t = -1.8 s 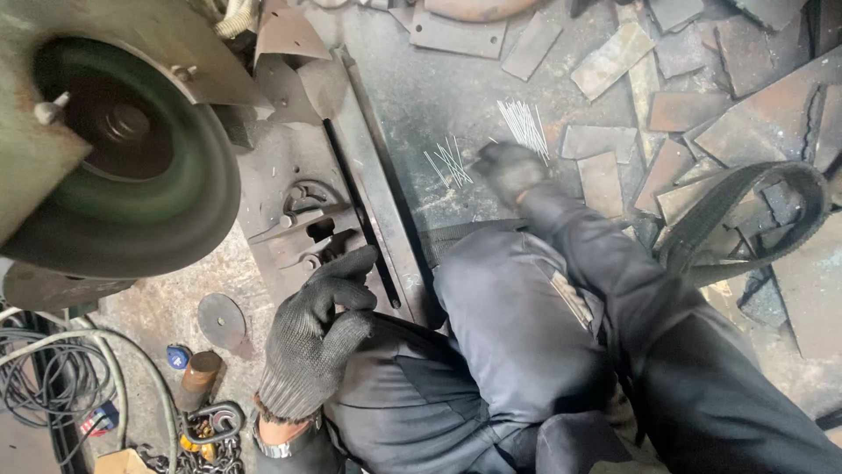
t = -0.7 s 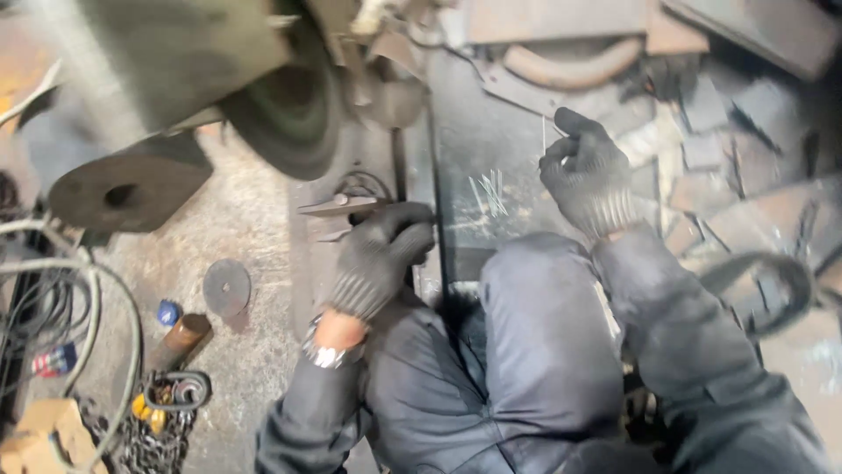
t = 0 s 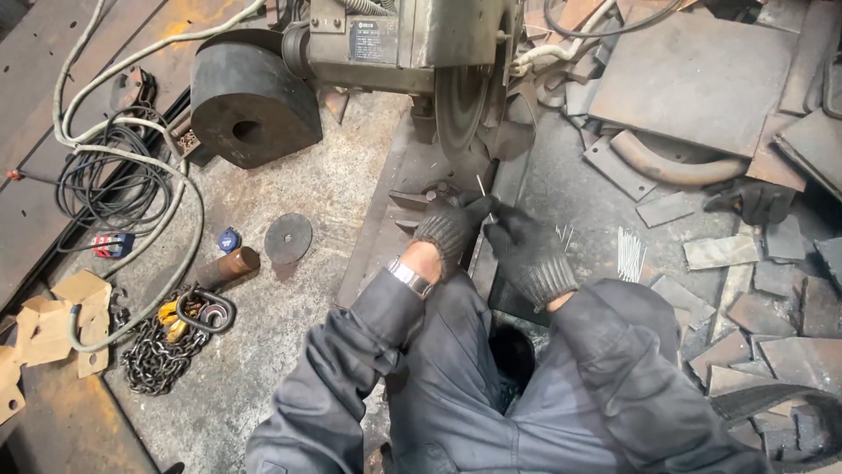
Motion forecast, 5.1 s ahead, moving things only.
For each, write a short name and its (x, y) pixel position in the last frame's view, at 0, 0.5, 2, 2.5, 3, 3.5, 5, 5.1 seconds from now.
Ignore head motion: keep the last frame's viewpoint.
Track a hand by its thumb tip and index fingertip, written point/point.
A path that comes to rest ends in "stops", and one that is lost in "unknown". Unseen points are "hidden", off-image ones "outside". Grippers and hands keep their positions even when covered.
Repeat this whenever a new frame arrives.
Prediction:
thin silver metal rod: (485, 196) (479, 185) (458, 176) stops
left hand: (472, 195)/(484, 198) (506, 198)/(496, 195) (467, 189)/(463, 183) (456, 186)/(450, 178) (462, 185)/(457, 180) stops
right hand: (496, 230)/(495, 207) (480, 218)/(480, 213) (466, 204)/(471, 213) (470, 208)/(471, 215) (474, 200)/(474, 211) (473, 204)/(474, 214) (456, 202)/(471, 213) (467, 206)/(478, 221)

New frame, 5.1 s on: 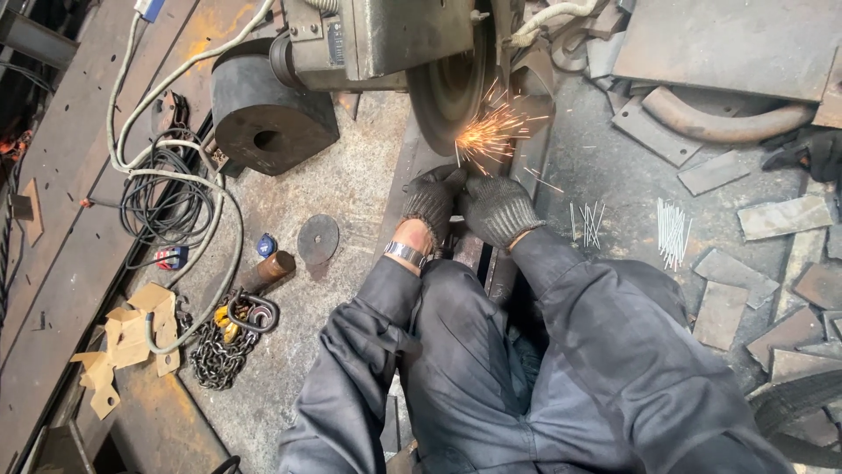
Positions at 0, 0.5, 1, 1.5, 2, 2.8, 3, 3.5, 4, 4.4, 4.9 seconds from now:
right hand: (473, 194)/(486, 209) (460, 190)/(471, 202) (458, 187)/(476, 194) (460, 193)/(476, 201) stops

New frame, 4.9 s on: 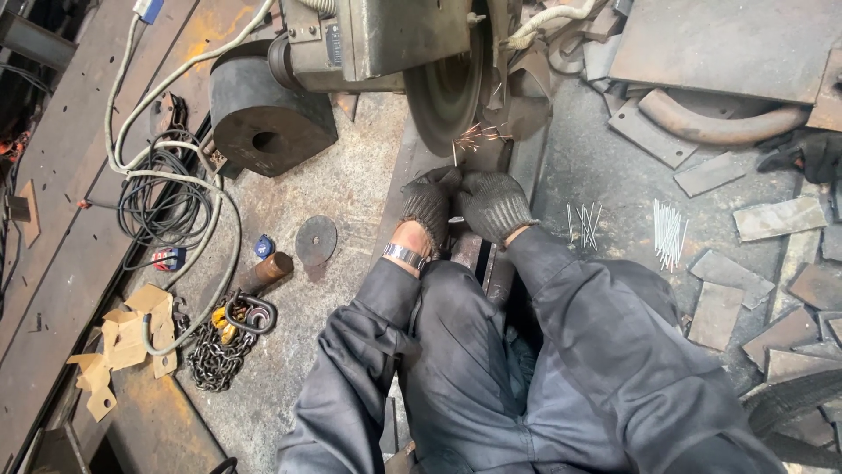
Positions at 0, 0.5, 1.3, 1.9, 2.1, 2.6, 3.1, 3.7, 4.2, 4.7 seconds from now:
thin silver metal rod: (455, 161) (455, 159) (457, 160) (456, 160) (456, 159) (457, 177) (456, 204) (476, 209) (481, 185) (486, 178)
left hand: (465, 173)/(459, 170) (461, 171)/(457, 167) (462, 172)/(459, 169) (463, 170)/(457, 166) (459, 172)/(453, 165) (469, 190)/(468, 176) (457, 211)/(457, 192) (465, 226)/(461, 202) (481, 207)/(479, 195) (487, 182)/(489, 176)
right hand: (458, 193)/(474, 202) (459, 193)/(473, 200) (463, 193)/(477, 200) (457, 193)/(472, 200) (457, 190)/(471, 200) (456, 207)/(480, 222) (459, 247)/(466, 255) (466, 218)/(469, 177) (489, 211)/(496, 194) (496, 213)/(496, 205)

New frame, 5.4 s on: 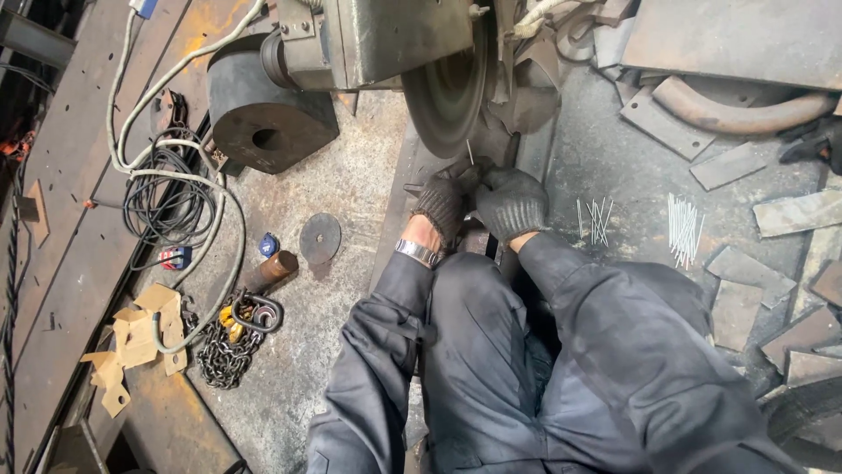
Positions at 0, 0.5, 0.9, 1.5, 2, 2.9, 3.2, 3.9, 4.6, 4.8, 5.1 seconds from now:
thin silver metal rod: (471, 158) (461, 161) (462, 161) (458, 160) stops
left hand: (481, 167)/(481, 159) (436, 173)/(456, 164) (466, 169)/(460, 162) stops
right hand: (479, 185)/(484, 186) (463, 189)/(479, 196) (470, 188)/(481, 200) (464, 185)/(473, 189) (461, 187)/(473, 193) (464, 182)/(476, 190) (457, 186)/(473, 191) (459, 180)/(473, 189) (459, 185)/(472, 189) stops

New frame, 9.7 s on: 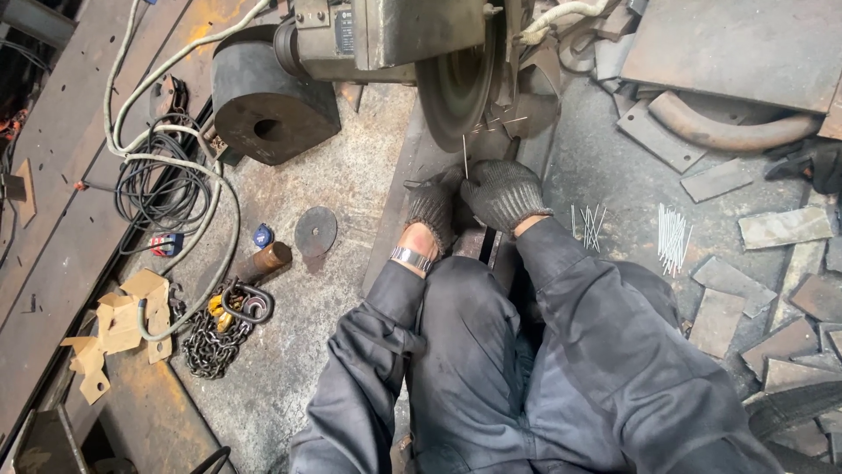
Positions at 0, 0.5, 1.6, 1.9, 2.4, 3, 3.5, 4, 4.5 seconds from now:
thin silver metal rod: (464, 158) (459, 164) (505, 230) (486, 195) (490, 168) (491, 160) (487, 166) stops
left hand: (468, 181)/(461, 173) (465, 170)/(457, 171) (491, 218)/(490, 204) (493, 206)/(492, 189) (500, 181)/(498, 172) (505, 198)/(516, 190) (495, 193)/(507, 177) (483, 185)/(482, 173) (485, 180)/(494, 168)
right hand: (468, 185)/(479, 186) (457, 188)/(473, 193) (490, 229)/(497, 224) (496, 223)/(503, 225) (499, 200)/(505, 205) (494, 196)/(500, 205) stops

